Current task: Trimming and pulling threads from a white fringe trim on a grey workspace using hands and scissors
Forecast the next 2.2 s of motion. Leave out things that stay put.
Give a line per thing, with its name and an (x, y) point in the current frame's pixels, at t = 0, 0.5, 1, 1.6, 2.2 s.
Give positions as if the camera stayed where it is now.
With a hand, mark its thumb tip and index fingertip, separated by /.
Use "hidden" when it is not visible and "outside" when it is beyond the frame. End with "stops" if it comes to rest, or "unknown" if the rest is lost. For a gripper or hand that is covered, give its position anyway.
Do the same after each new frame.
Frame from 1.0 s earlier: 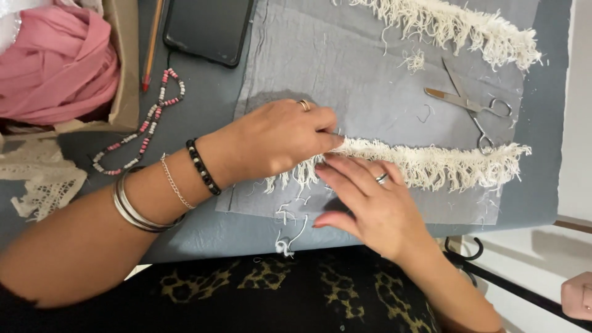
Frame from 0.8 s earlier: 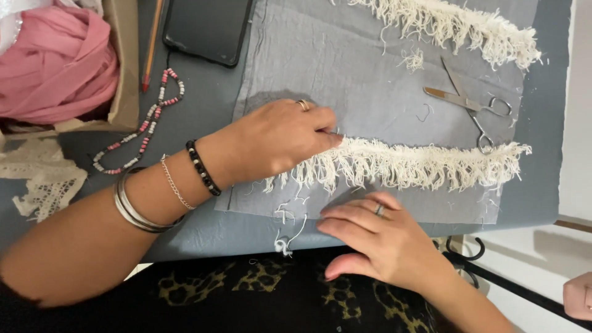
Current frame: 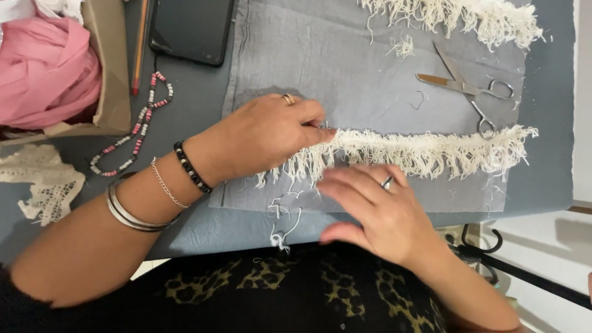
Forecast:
white fringe trim strip: (400, 151) (403, 148) (408, 143) (437, 149) (426, 153)
left hand: (313, 140)/(329, 133) (305, 159)/(298, 168) (318, 140)/(326, 136) (351, 154)/(341, 151) (349, 149)/(345, 147)
right hand: (318, 245)/(317, 193) (328, 218)/(341, 181) (349, 191)/(346, 171) (365, 149)/(368, 141) (362, 167)/(342, 163)

